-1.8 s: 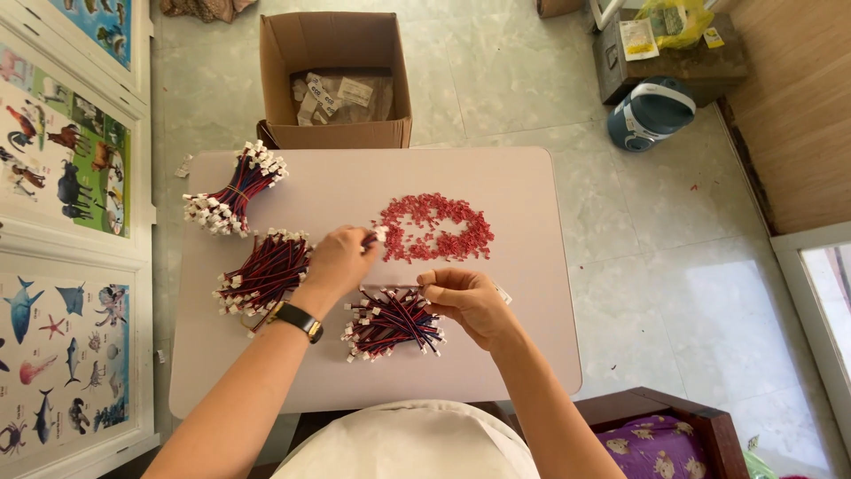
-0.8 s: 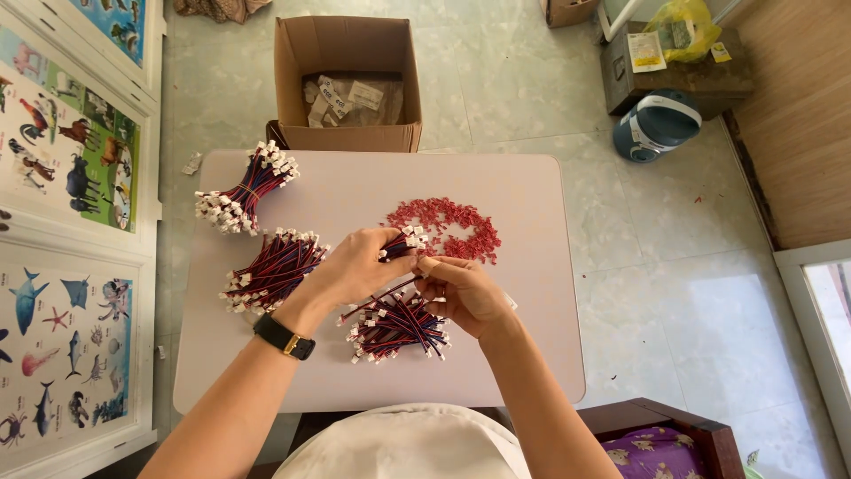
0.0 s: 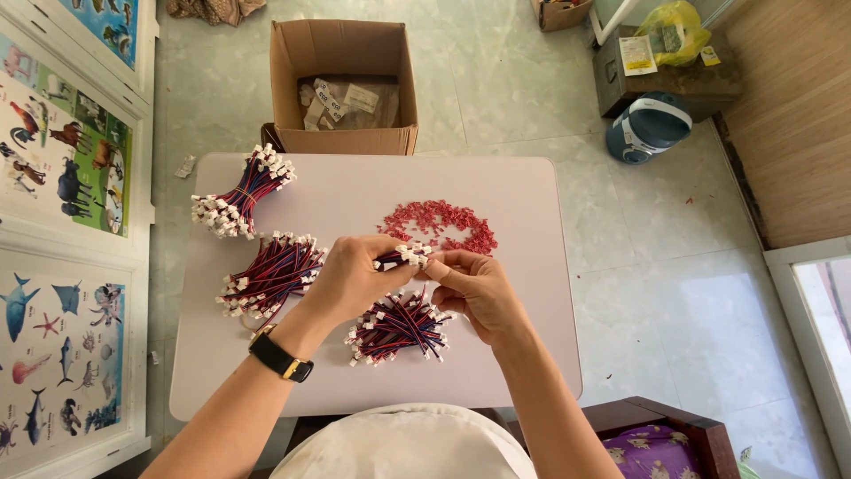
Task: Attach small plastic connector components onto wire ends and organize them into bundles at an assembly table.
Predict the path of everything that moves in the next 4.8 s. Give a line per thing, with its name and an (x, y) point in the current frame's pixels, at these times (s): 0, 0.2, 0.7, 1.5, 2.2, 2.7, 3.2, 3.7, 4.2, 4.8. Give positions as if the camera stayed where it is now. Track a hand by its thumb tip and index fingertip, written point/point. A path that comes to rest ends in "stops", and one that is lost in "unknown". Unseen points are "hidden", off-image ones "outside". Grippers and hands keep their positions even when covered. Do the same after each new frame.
small bunch of red and blue wires with white connectors: (392, 259) (393, 265) (394, 260) (369, 252) (419, 268) (421, 273) (407, 261) (403, 273) (409, 270) (377, 253)
single red and blue connector wire: (420, 289) (415, 289) (407, 300) hidden hidden hidden hidden hidden hidden hidden
single red and blue connector wire: hidden hidden hidden (418, 313) (433, 284) (435, 297) (427, 293) (425, 293) (422, 299) hidden
left hand: (413, 268)/(413, 271) (414, 272)/(416, 273) (427, 277)/(409, 278) (366, 260)/(365, 254) (437, 276)/(434, 278) (447, 281)/(423, 295) (442, 276)/(420, 294) (436, 276)/(426, 289) (444, 288)/(419, 297) (375, 265)/(371, 259)
right hand: (429, 264)/(430, 262) (425, 265)/(422, 271) (417, 277)/(414, 276) (442, 318)/(443, 310) (444, 280)/(460, 252) (450, 275)/(443, 278) (441, 273)/(436, 273) (440, 273)/(435, 273) (429, 281)/(428, 283) (429, 369)/(440, 354)

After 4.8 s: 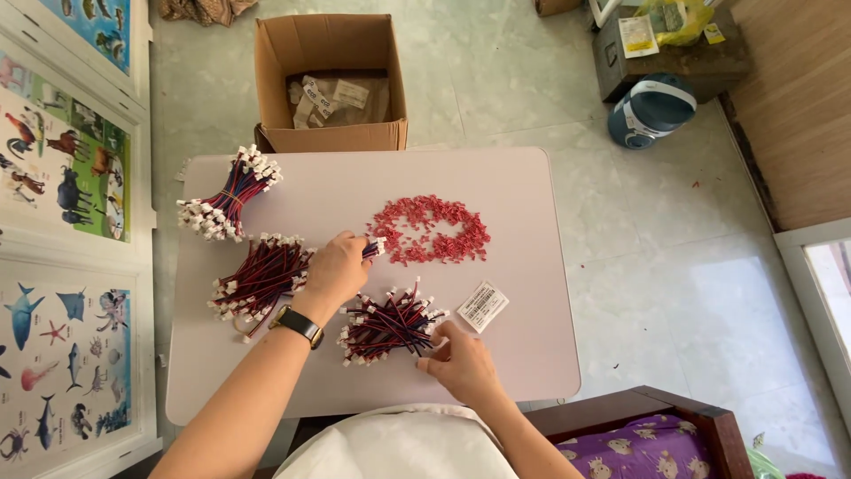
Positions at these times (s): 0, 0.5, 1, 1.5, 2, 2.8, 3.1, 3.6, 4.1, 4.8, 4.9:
small bunch of red and blue wires with white connectors: (368, 249) (363, 246) (361, 246) (405, 273) (394, 257) (324, 238) (358, 247) (372, 248) (383, 270) (366, 259) (364, 268)
single red and blue connector wire: hidden (409, 315) (409, 281) (417, 290) (412, 295) hidden hidden hidden hidden hidden hidden
single red and blue connector wire: hidden hidden hidden hidden hidden hidden (393, 327) (410, 273) (398, 291) (388, 289) (387, 291)
left hand: (366, 261)/(363, 255) (364, 258)/(359, 254) (372, 260)/(371, 255) (417, 283)/(421, 285) (421, 283)/(410, 286) (342, 241)/(341, 261) (359, 258)/(348, 259) (401, 258)/(398, 266) (401, 278)/(408, 276) (403, 278)/(388, 283) (386, 284)/(373, 300)
right hand: (424, 364)/(435, 349) (441, 324)/(437, 318) (437, 303)/(439, 295) (432, 286)/(432, 290) (424, 281)/(421, 284) (413, 357)/(417, 344) (416, 336)/(418, 336) (424, 283)/(423, 273) (418, 276)/(418, 278) (395, 272)/(395, 276) (396, 275)/(395, 282)

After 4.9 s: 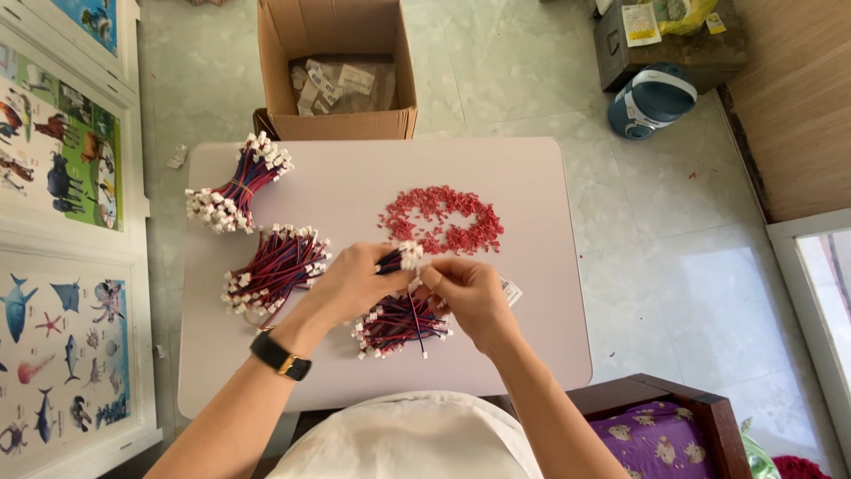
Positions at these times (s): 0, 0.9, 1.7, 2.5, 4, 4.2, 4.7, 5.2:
small bunch of red and blue wires with white connectors: (391, 261) (383, 208) (433, 257) (432, 259) (429, 256) (428, 257) (423, 269) (429, 261)
single red and blue connector wire: hidden (421, 263) (454, 270) (449, 285) hidden hidden hidden hidden
left hand: (414, 278)/(400, 293) (387, 223)/(376, 224) (454, 270)/(456, 271) (463, 284)/(445, 281) (454, 264)/(451, 273) (451, 266)/(447, 273) (451, 277)/(448, 282) (457, 280)/(443, 285)
right hand: (422, 268)/(419, 275) (458, 279)/(456, 268) (469, 270)/(475, 250) (454, 275)/(454, 275) (461, 266)/(469, 260) (464, 265)/(459, 271) (462, 269)/(450, 271) (452, 273)/(448, 278)

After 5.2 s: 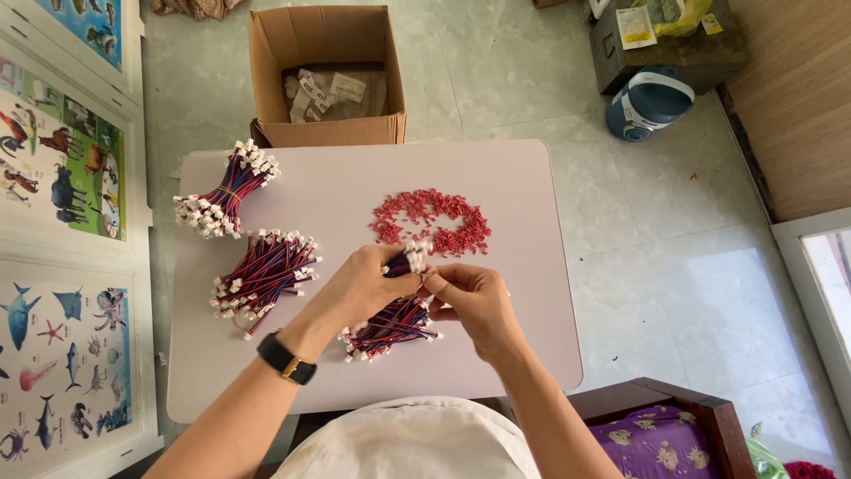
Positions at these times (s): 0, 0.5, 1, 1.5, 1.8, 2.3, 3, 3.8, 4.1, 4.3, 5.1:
small bunch of red and blue wires with white connectors: (399, 263) (358, 210) (381, 212) (396, 254) (399, 259) (394, 269) (334, 224) (374, 213) (402, 260) (404, 268) (404, 259)
single red and blue connector wire: hidden (413, 328) (412, 303) (420, 276) (429, 274) (415, 287) hidden hidden hidden hidden hidden
single red and blue connector wire: hidden hidden hidden hidden hidden hidden (407, 331) (400, 305) (425, 285) (430, 280) (432, 280)
left hand: (427, 282)/(413, 288) (359, 223)/(354, 223) (392, 230)/(385, 234) (430, 261)/(404, 282) (427, 269)/(416, 280) (420, 272)/(417, 280) (357, 227)/(355, 248) (392, 231)/(381, 235) (426, 271)/(415, 283) (432, 278)/(427, 278) (443, 276)/(422, 283)
right hand: (424, 275)/(422, 281) (441, 340)/(442, 330) (432, 289)/(432, 287) (435, 262)/(428, 262) (437, 267)/(446, 250) (430, 268)/(423, 274) (430, 343)/(433, 338) (426, 315)/(432, 306) (435, 286)/(441, 276) (436, 281)/(447, 267) (442, 272)/(439, 279)

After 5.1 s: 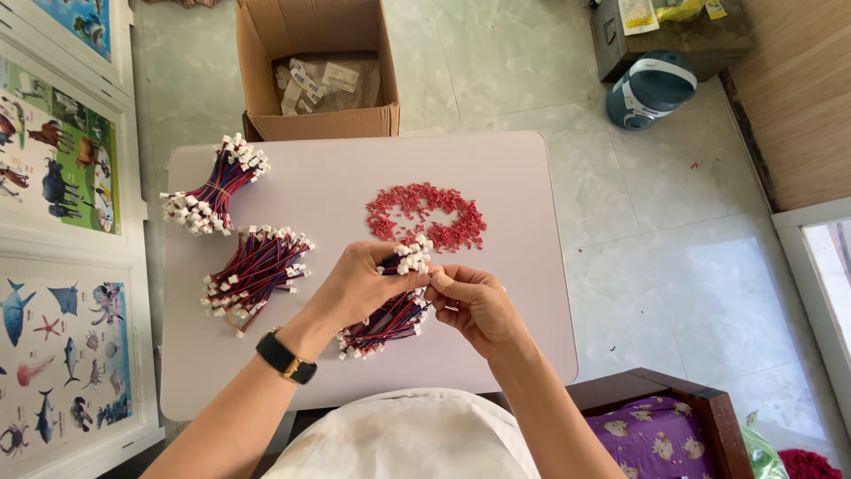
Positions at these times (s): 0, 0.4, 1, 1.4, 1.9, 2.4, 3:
small bunch of red and blue wires with white connectors: (394, 263) (399, 258) (364, 228) (370, 226) (394, 277) (380, 266) (378, 274)
single red and blue connector wire: hidden hidden (392, 328) (389, 296) (421, 299) (410, 279) (409, 286)
left hand: (434, 280)/(412, 288) (438, 281)/(418, 284) (367, 242)/(359, 237) (390, 248)/(376, 249) (407, 275)/(416, 275) (409, 275)/(407, 267) (410, 281)/(399, 285)
right hand: (434, 274)/(432, 280) (429, 273)/(428, 274) (416, 338)/(416, 332) (420, 281)/(416, 282) (427, 265)/(421, 267) (425, 266)/(420, 264) (421, 272)/(426, 263)

